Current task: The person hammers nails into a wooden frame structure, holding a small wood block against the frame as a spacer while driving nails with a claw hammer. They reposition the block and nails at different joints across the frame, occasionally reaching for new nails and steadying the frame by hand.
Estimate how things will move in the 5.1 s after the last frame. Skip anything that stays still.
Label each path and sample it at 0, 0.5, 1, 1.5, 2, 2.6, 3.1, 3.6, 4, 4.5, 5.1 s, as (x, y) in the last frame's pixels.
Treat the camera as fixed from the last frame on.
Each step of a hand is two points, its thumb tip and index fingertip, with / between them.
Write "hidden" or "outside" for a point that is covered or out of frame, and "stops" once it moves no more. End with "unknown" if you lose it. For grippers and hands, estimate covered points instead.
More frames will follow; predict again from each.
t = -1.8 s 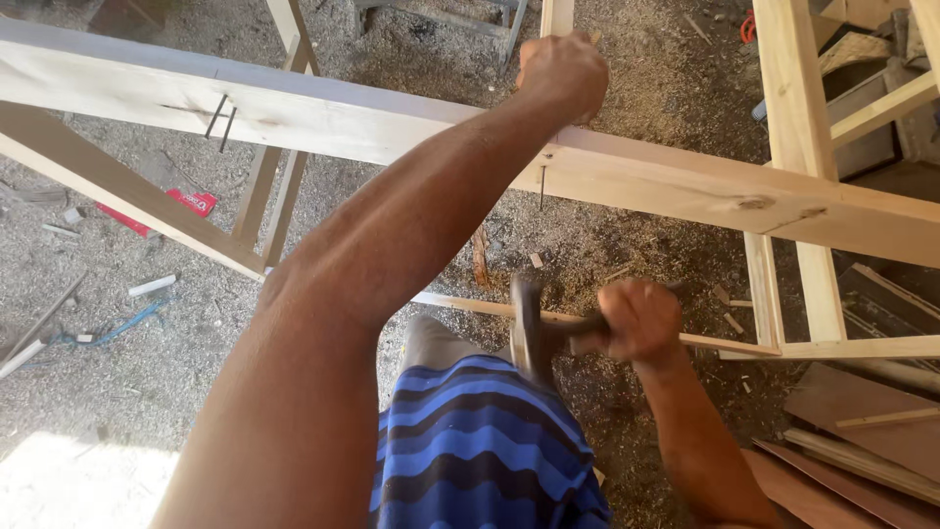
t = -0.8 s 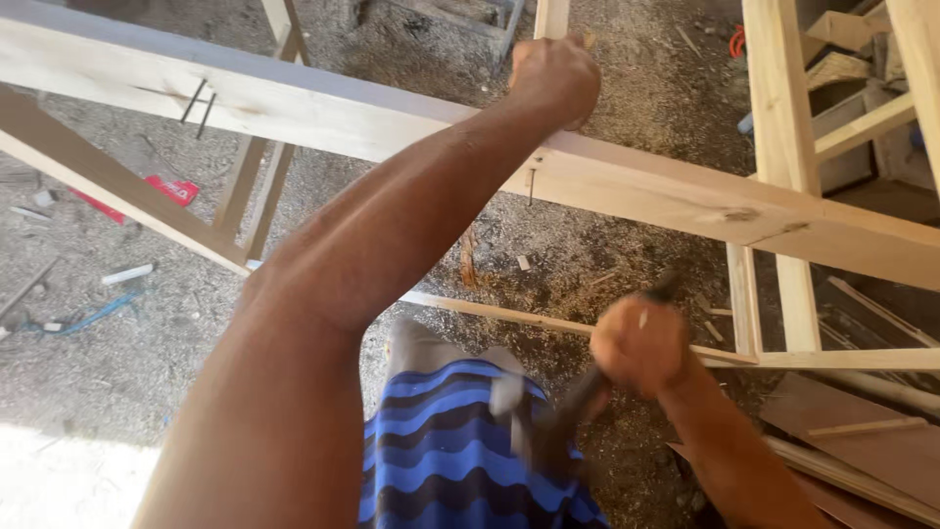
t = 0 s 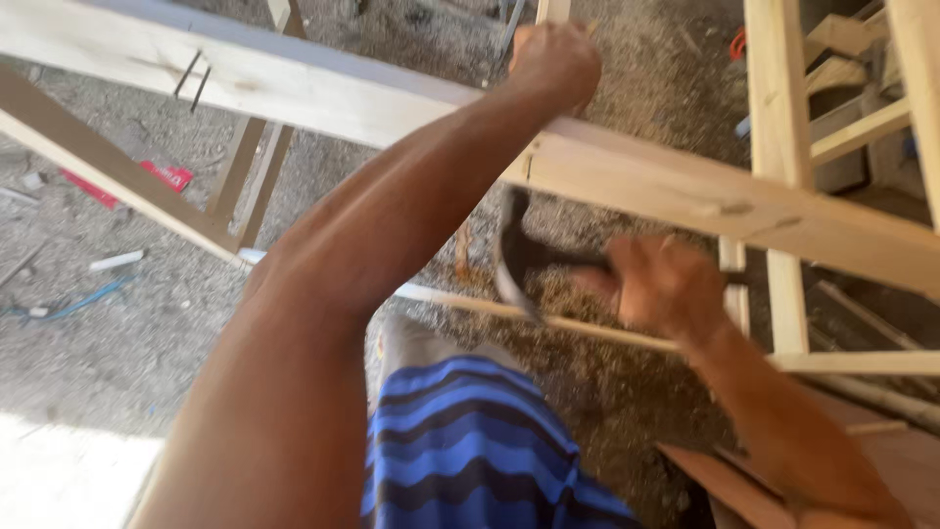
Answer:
claw hammer with black handle: (570, 260) (572, 387) (575, 241) (582, 378) (582, 229) (564, 280) (549, 269) (546, 304) (546, 217) outside outside
small square wood block: (589, 32) (588, 33) (585, 32) (581, 31) (586, 29) hidden hidden (603, 51) outside outside outside
left hand: (581, 58)/(575, 48) (567, 80)/(570, 57) (576, 81)/(559, 79) (575, 74)/(566, 73) (579, 60)/(573, 48) (576, 73)/(566, 67) (575, 65)/(566, 55) (604, 68)/(586, 63) outside outside outside
right hand: (582, 301)/(624, 276) (576, 349)/(614, 303) (579, 278)/(624, 257) (589, 323)/(619, 270) (576, 262)/(622, 243) (562, 270)/(608, 247) (555, 281)/(595, 255) (568, 322)/(589, 278) (531, 244)/(504, 227) outside outside

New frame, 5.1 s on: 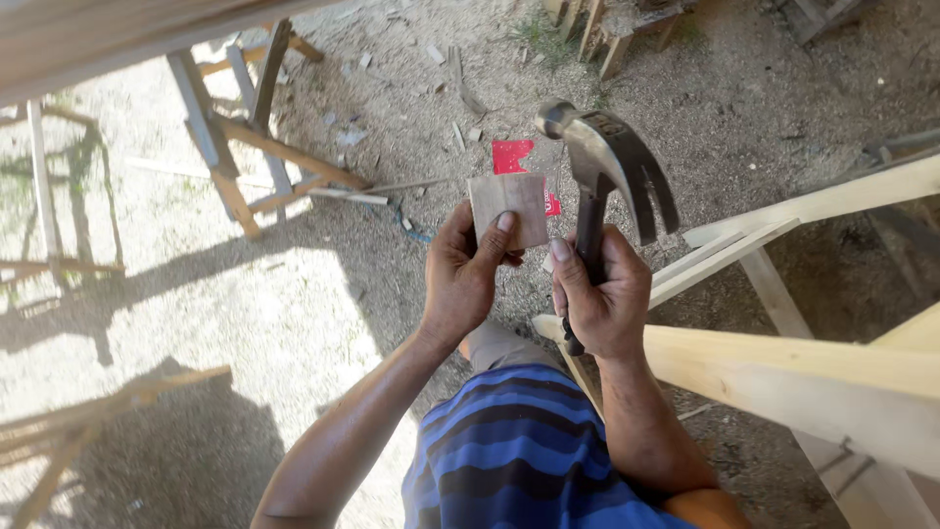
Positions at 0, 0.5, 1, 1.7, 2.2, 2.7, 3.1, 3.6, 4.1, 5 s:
claw hammer with black handle: (590, 217) (793, 57) outside outside outside outside outside outside outside outside
small square wood block: (508, 212) (704, 26) outside outside outside outside outside outside outside outside
left hand: (507, 219)/(511, 221) (704, 23)/(705, 37) outside outside outside outside outside outside outside outside
right hand: (559, 246)/(562, 256) (740, 63)/(733, 78) outside outside outside outside outside outside outside outside

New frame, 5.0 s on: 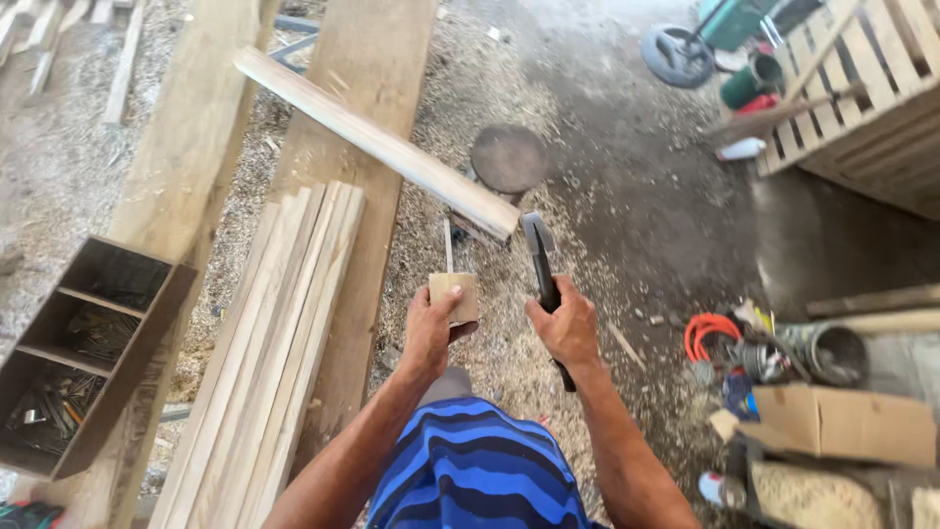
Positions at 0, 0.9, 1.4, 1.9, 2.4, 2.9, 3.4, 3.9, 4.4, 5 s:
claw hammer with black handle: (546, 287) (478, 215) (552, 205) (596, 117) (631, 83) (628, 108) (624, 156) (601, 192) (501, 463) outside
small square wood block: (454, 297) (456, 244) (498, 224) (523, 163) (526, 151) (526, 127) (568, 164) (556, 220) outside outside
pale wooden batten: (376, 147) (370, 156) (446, 163) (481, 123) (497, 110) (484, 122) (497, 145) (442, 207) outside outside
tan wooden batten: (382, 137) (354, 158) (365, 148) (382, 130) (374, 128) (367, 148) (367, 148) (367, 148) (367, 148) hidden
left hand: (458, 290)/(454, 287) (458, 239)/(449, 245) (490, 217)/(481, 211) (519, 160)/(508, 145) (523, 150)/(518, 143) (525, 124)/(522, 129) (574, 152)/(565, 161) (565, 215)/(552, 210) outside outside
right hand: (531, 299)/(548, 290) (480, 248)/(482, 215) (538, 221)/(538, 229) (588, 115)/(568, 138) (631, 94)/(596, 109) (628, 117)/(603, 140) (623, 184)/(601, 176) (617, 235)/(589, 218) (555, 487)/(508, 479) outside

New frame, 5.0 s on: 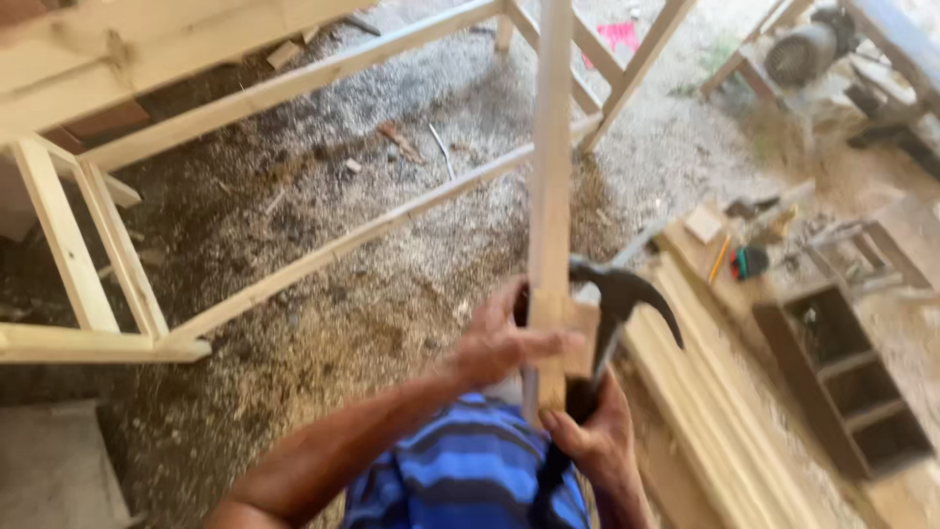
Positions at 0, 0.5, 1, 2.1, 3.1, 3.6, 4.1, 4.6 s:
claw hammer with black handle: (595, 360) (680, 191) outside outside outside outside outside outside
small square wood block: (562, 332) (635, 143) outside outside outside outside outside outside
pale wooden batten: (552, 176) (628, 16) outside outside outside outside outside outside
left hand: (573, 340)/(562, 297) (647, 134)/(622, 118) outside outside outside outside outside outside
right hand: (548, 415)/(564, 359) (621, 235)/(639, 204) outside outside outside outside outside outside

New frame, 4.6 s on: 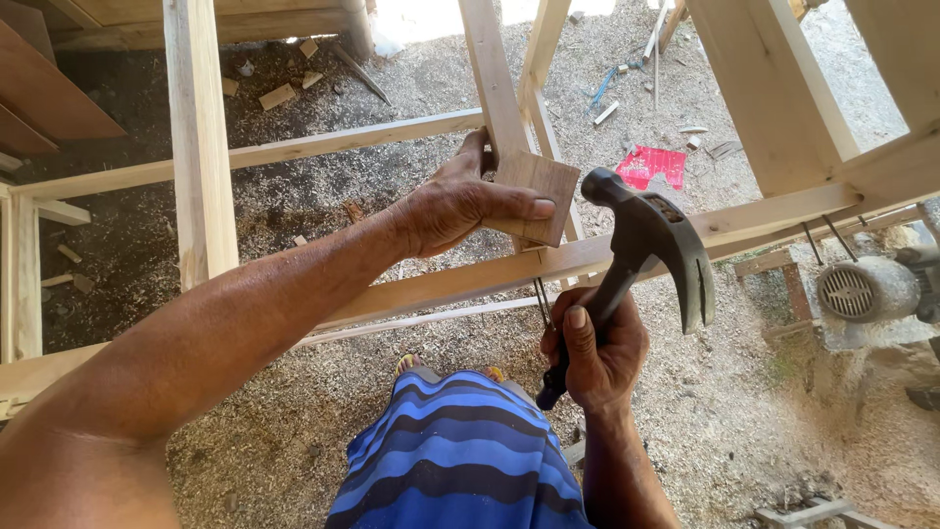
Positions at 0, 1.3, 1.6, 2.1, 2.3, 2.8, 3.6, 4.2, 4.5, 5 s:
claw hammer with black handle: (614, 282) (586, 173) (578, 166) (582, 174) (582, 171) (662, 239) (651, 364) (595, 394) (598, 378) (579, 307)
small square wood block: (530, 198) (525, 198) (519, 195) (519, 199) (521, 196) (516, 195) stops
pale wooden batten: (496, 85) (498, 104) (499, 100) (513, 111) (501, 110) (504, 118) (510, 126) (497, 122) stops
left hand: (539, 212)/(521, 133) (537, 201)/(528, 154) (532, 194)/(535, 169) (528, 200)/(528, 145) (530, 198)/(519, 145) (529, 205)/(513, 151) (530, 202)/(526, 146) (523, 211)/(517, 151) (525, 208)/(517, 150) (531, 199)/(532, 177)
right hand: (582, 313)/(577, 307) (550, 210)/(570, 198) (545, 204)/(575, 198) (545, 213)/(573, 193) (541, 212)/(570, 192) (605, 260)/(621, 264) (592, 377)/(600, 375) (553, 404)/(553, 396) (577, 402)/(557, 388) (590, 339)/(554, 347)

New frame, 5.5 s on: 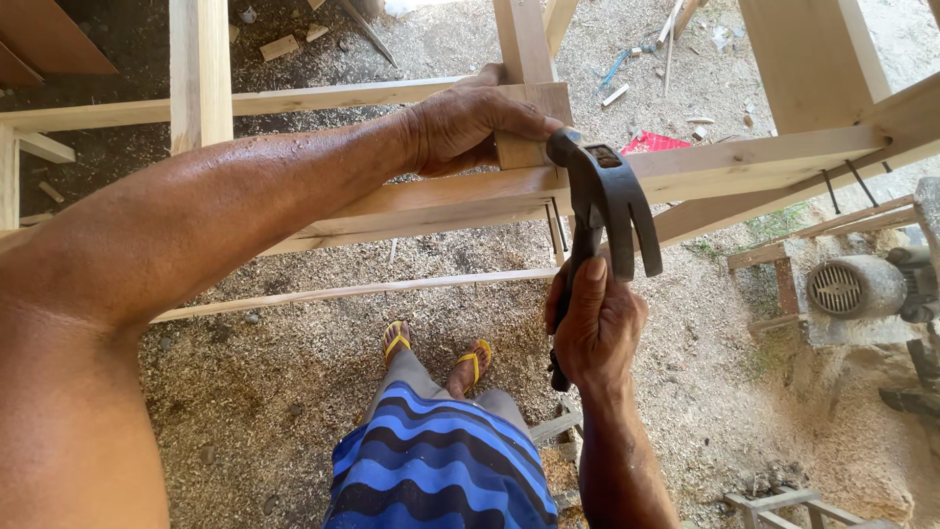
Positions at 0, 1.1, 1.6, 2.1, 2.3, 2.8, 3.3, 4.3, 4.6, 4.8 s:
claw hammer with black handle: (587, 242) (594, 376) (574, 339) (555, 316) (627, 477) (583, 371) (587, 394) (551, 318) (545, 312) (554, 336)
left hand: (551, 126)/(544, 95) (548, 133)/(555, 103) (549, 131)/(555, 116) (545, 131)/(551, 123) (549, 131)/(551, 128) (551, 128)/(548, 132) (548, 135)/(548, 127) (540, 132)/(549, 110) stops
right hand: (596, 267)/(553, 291) (581, 381)/(553, 350) (567, 350)/(537, 326) (543, 328)/(518, 317) (592, 455)/(582, 428) (558, 379)/(545, 344) (576, 423)/(548, 366) (535, 340)/(516, 318) (534, 337)/(513, 316) (541, 346)/(518, 325)

